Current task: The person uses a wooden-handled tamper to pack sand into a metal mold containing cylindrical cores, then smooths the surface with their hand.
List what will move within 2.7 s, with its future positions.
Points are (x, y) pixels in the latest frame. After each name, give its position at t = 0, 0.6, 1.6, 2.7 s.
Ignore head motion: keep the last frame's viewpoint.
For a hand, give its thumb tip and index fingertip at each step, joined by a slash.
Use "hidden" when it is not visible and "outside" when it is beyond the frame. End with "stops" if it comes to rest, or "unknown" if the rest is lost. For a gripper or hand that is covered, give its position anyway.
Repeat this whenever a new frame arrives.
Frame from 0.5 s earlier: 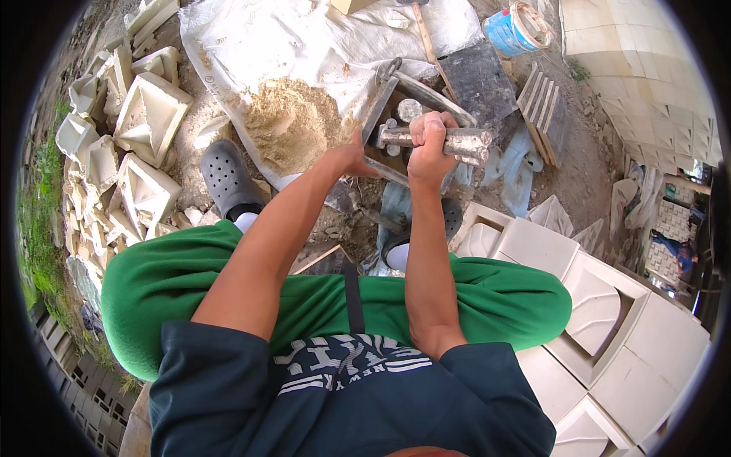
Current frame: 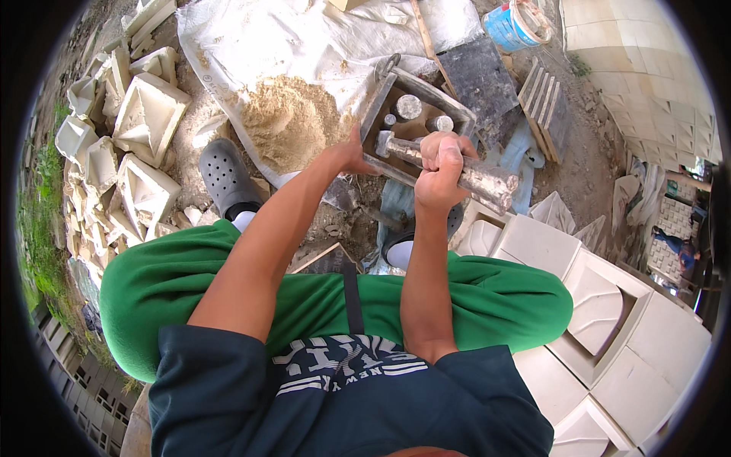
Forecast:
metal hand tamper: (450, 167) (440, 149) (432, 141) (436, 146)
right hand: (442, 140)/(436, 158) (434, 124)/(431, 142) (422, 114)/(422, 133) (430, 119)/(431, 140)

